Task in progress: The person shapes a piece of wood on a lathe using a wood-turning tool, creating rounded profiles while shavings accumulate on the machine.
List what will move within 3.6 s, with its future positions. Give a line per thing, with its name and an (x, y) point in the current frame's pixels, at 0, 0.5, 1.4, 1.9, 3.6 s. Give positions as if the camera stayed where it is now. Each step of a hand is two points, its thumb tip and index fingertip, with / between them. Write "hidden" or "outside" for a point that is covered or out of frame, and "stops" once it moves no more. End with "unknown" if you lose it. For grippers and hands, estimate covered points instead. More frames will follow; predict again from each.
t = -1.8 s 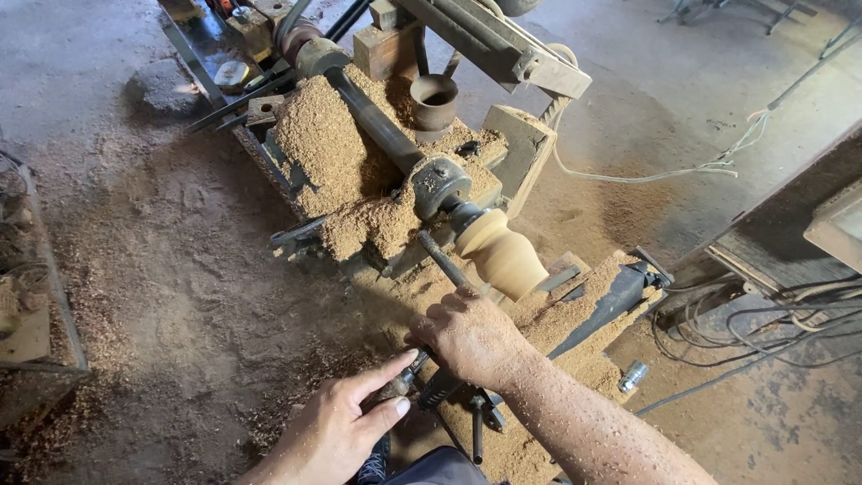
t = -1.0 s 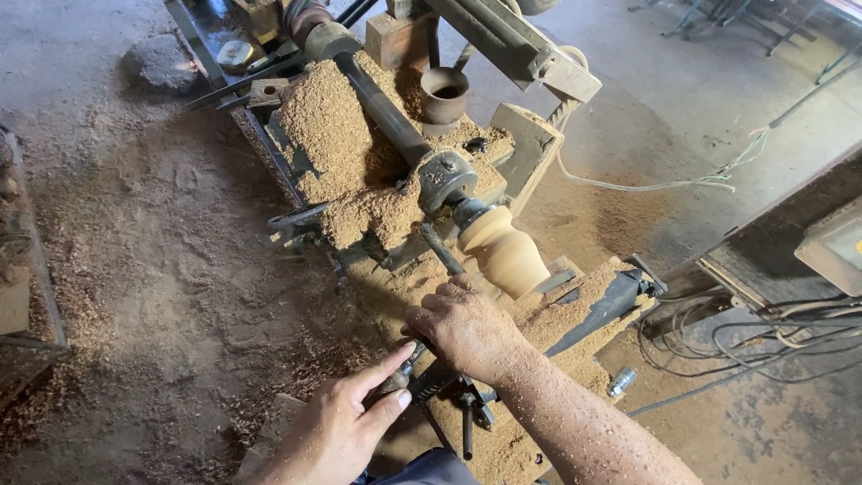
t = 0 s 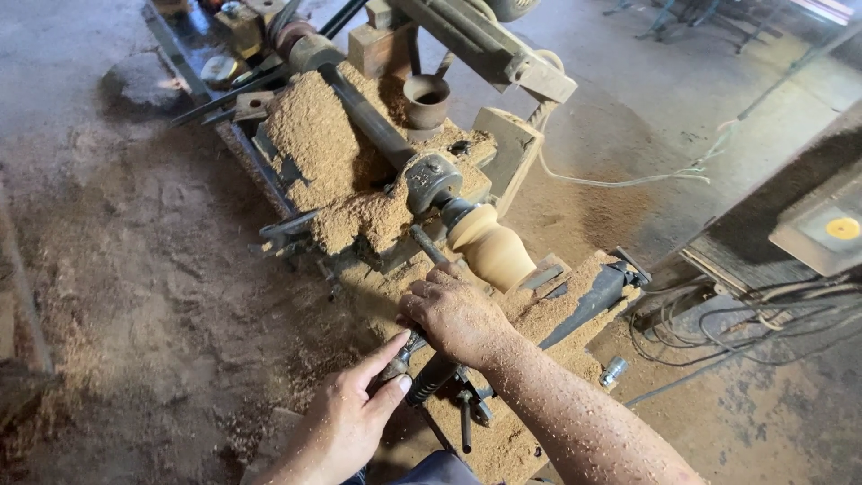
wood-turning chisel with dark handle: (404, 354) (388, 347) (402, 353) (402, 353) (409, 365)
left hand: (404, 381)/(406, 335) (376, 373)/(390, 326) (396, 390)/(404, 338) (396, 386)/(407, 340) (402, 397)/(412, 346)
right hand: (400, 315)/(412, 315) (403, 306)/(406, 310) (394, 308)/(410, 313) (397, 313)/(411, 316) (431, 331)/(417, 328)

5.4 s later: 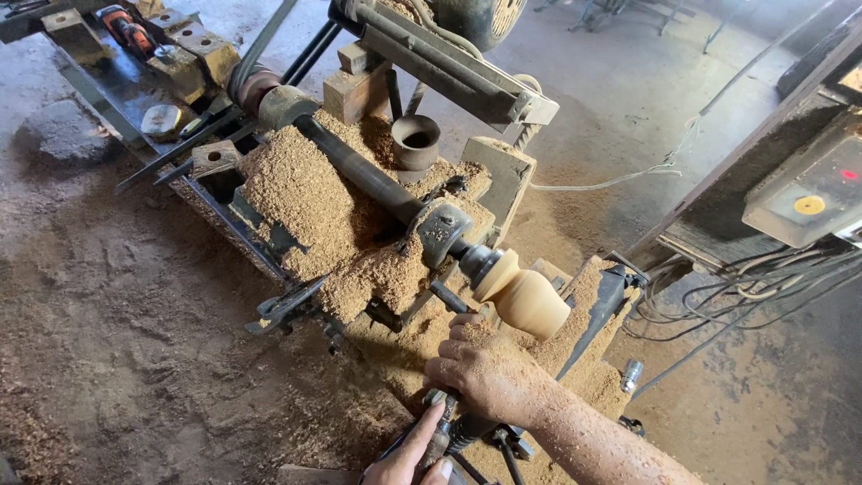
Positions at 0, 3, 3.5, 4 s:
right hand: (443, 383)/(439, 374) (453, 371)/(450, 373) (488, 322)/(484, 330) (449, 383)/(441, 384)

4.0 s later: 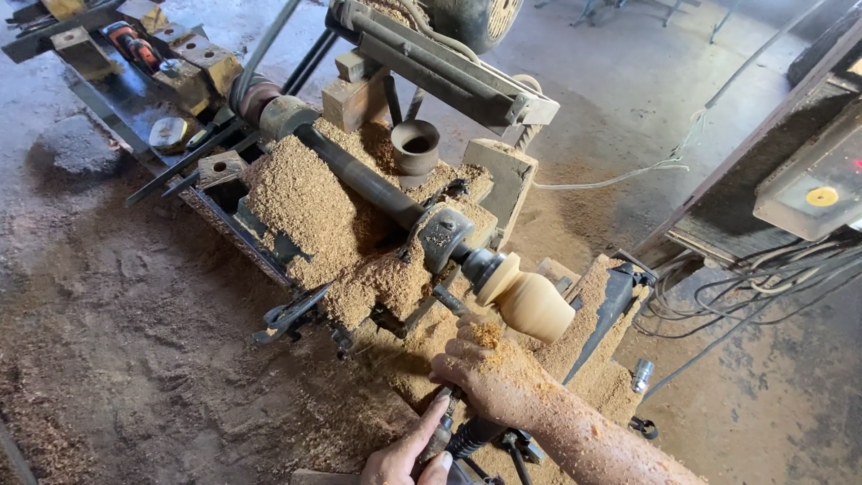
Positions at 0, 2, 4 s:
right hand: (445, 375)/(437, 376) (430, 374)/(449, 373) (427, 377)/(445, 375)

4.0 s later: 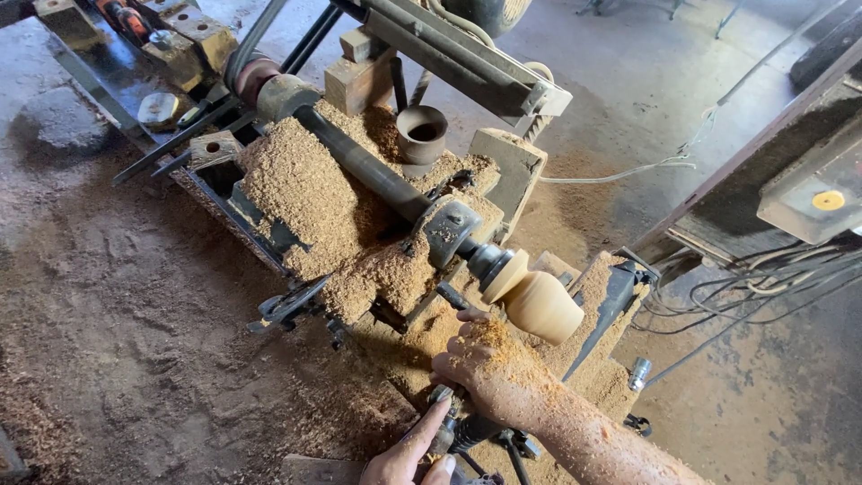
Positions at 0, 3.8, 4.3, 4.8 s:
left hand: (447, 455)/(447, 395) (436, 462)/(439, 402) (431, 472)/(437, 408) (430, 475)/(440, 411)
right hand: (430, 371)/(449, 369) (483, 338)/(474, 334) (464, 391)/(443, 380) (454, 388)/(449, 384)

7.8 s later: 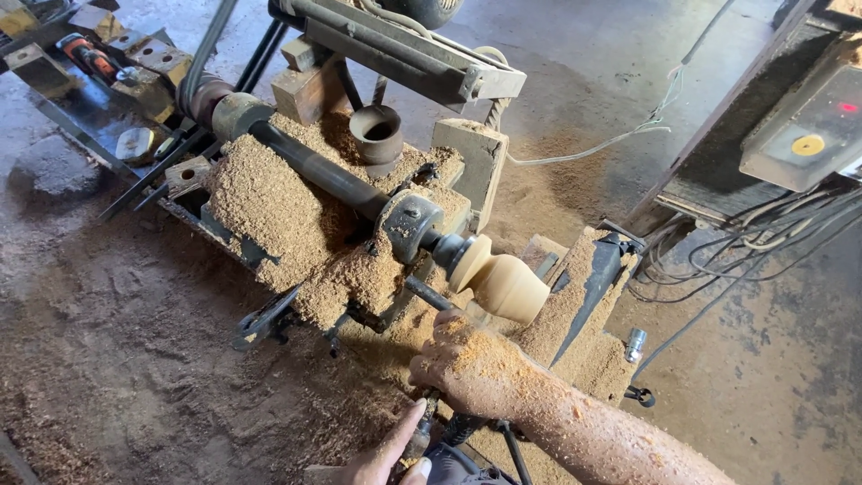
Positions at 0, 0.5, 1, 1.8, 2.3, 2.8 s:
right hand: (454, 323)/(457, 319) (446, 368)/(421, 359) (454, 307)/(454, 312) (447, 385)/(438, 386) (452, 383)/(447, 383) (458, 386)/(446, 381)

